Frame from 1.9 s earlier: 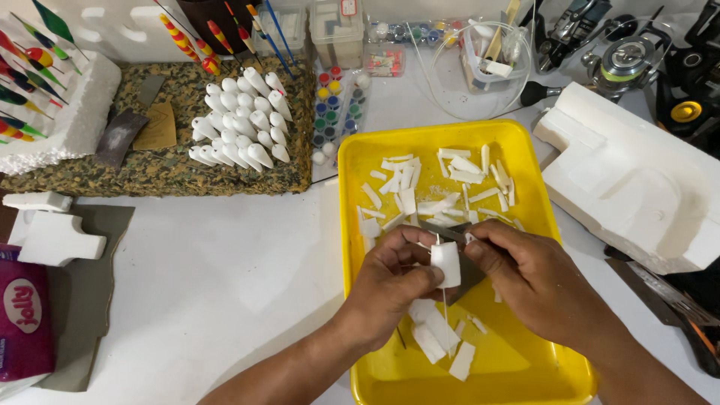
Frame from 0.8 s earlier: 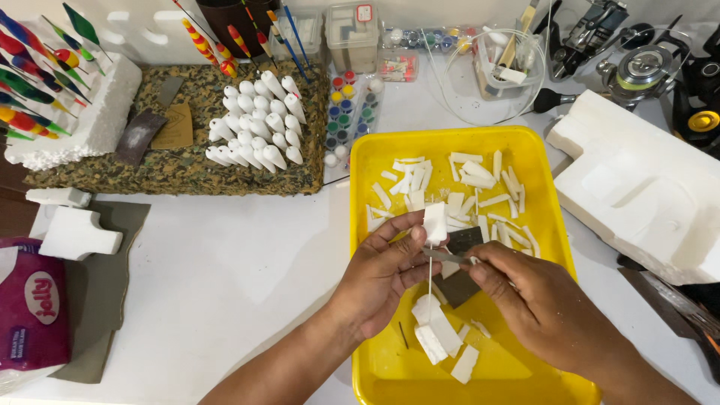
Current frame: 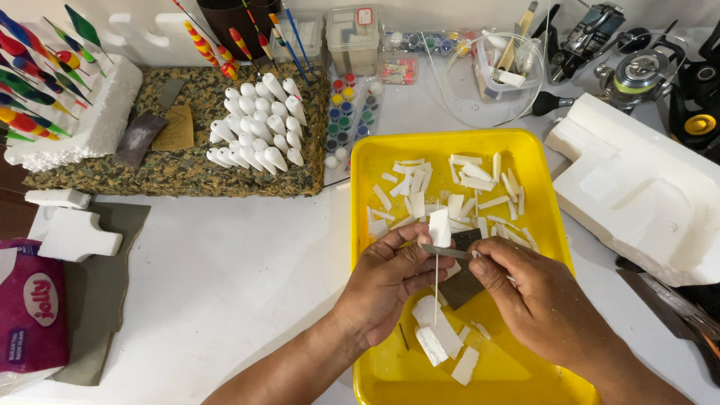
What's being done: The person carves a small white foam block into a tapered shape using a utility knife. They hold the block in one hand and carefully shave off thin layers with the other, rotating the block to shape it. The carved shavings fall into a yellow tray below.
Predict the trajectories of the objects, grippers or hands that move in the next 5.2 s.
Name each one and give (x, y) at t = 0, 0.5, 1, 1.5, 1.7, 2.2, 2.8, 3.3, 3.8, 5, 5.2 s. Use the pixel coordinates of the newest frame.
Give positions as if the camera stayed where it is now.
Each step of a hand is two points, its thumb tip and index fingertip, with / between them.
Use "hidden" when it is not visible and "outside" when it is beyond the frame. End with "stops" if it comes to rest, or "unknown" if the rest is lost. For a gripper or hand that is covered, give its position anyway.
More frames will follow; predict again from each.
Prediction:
small white foam block on a thin stick: (440, 228) (443, 234) (445, 232) (449, 241) (452, 243) (452, 250) (451, 252) (456, 262) (460, 261) (456, 254) (455, 251)
red and white utility knife: (470, 255) (470, 257) (471, 257) (471, 256) (471, 256) (473, 255) (479, 251) (467, 242) (510, 242) (474, 275) (480, 268)
left hand: (423, 243)/(427, 230) (428, 250)/(430, 236) (427, 245)/(433, 230) (435, 255)/(439, 236) (436, 255)/(441, 237) (438, 260)/(439, 239) (437, 258)/(438, 237) (450, 271)/(445, 250) (456, 277)/(454, 238) (442, 260)/(450, 244) (439, 262)/(448, 244)
right hand: (474, 267)/(471, 262) (471, 268)/(476, 274) (473, 268)/(476, 276) (471, 268)/(479, 279) (472, 268)/(482, 280) (473, 267)/(474, 273) (479, 263)/(480, 268) (476, 255)/(476, 263) (475, 283)/(465, 239) (475, 286)/(470, 276) (480, 277)/(473, 273)

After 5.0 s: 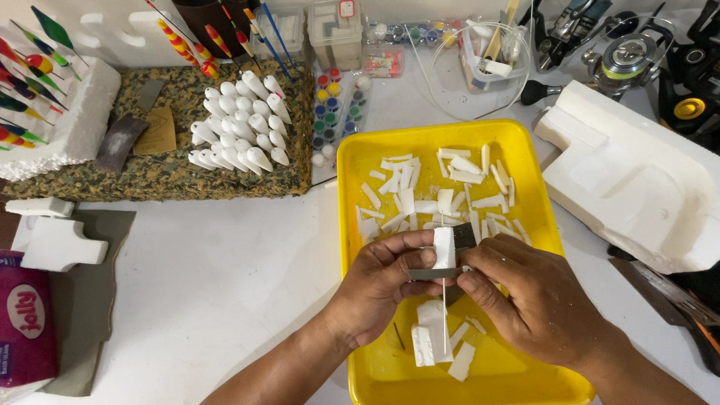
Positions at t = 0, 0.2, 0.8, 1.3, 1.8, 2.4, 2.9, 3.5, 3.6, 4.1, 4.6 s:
small white foam block on a thin stick: (444, 249) (442, 246) (444, 249) (451, 263) (447, 260) (443, 260) (441, 259) (464, 276) (467, 281) (426, 231) (428, 231)
red and white utility knife: (462, 270) (468, 263) (473, 255) (468, 251) (473, 249) (481, 240) (497, 237) (523, 255) (537, 250) (491, 230) (479, 229)
left hand: (430, 256)/(438, 238) (426, 258)/(436, 239) (427, 260)/(437, 239) (439, 267)/(442, 250) (436, 268)/(439, 247) (432, 265)/(436, 244) (429, 262)/(438, 245) (456, 297)/(451, 267) (445, 284)/(453, 266) (418, 250)/(428, 220) (421, 250)/(424, 220)
right hand: (463, 281)/(459, 270) (468, 272)/(461, 267) (472, 265)/(471, 260) (468, 259)/(474, 263) (473, 258)/(474, 255) (480, 250)/(483, 253) (479, 261)/(474, 249) (470, 290)/(467, 265) (482, 283)/(471, 259) (497, 242)/(491, 240) (491, 248)/(471, 224)

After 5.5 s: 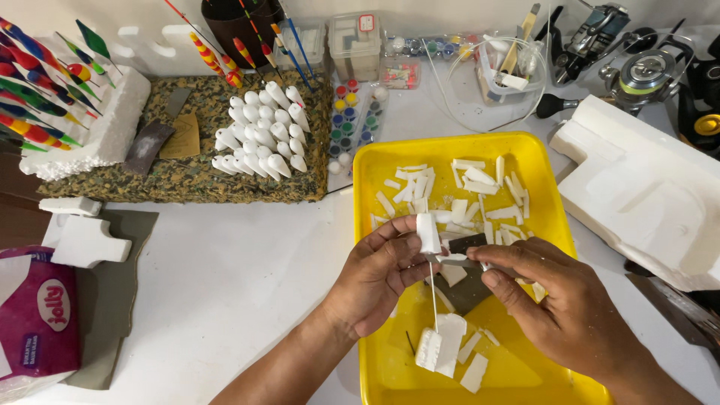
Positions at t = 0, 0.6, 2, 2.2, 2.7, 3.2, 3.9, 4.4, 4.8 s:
small white foam block on a thin stick: (428, 233) (430, 238) (438, 241) (442, 244) (445, 246) (443, 247) (453, 260) (456, 266) (459, 271)
left hand: (412, 242)/(418, 223) (418, 244)/(419, 221) (423, 251)/(434, 236) (430, 253)/(439, 239) (436, 260)/(436, 241) (432, 256)/(435, 238) (445, 268)/(453, 254) (448, 276)/(446, 255) (451, 283)/(450, 258)
right hand: (489, 281)/(473, 254) (488, 276)/(478, 254) (491, 280)/(491, 263) (491, 280)/(491, 262) (489, 281)/(491, 263) (492, 282)/(491, 265) (481, 282)/(481, 264) (492, 274)/(495, 258) (494, 268)/(494, 253)

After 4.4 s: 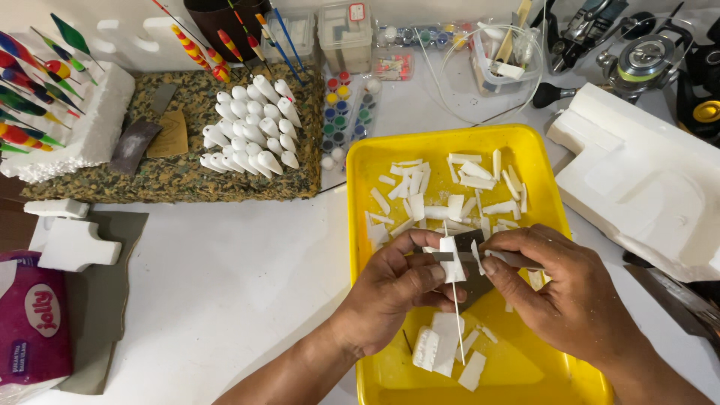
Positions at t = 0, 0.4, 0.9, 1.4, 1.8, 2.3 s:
red and white utility knife: (487, 256) (487, 252) (520, 235) (495, 255) (511, 256) (516, 256)
left hand: (443, 271)/(441, 249) (447, 278)/(445, 251) (445, 280)/(450, 246) (446, 272)/(445, 245) (454, 289)/(455, 258) (455, 282)/(456, 256)
right hand: (488, 267)/(491, 251) (490, 262)/(490, 245) (501, 262)/(491, 244) (497, 272)/(479, 242) (476, 271)/(462, 258) (484, 271)/(480, 253)

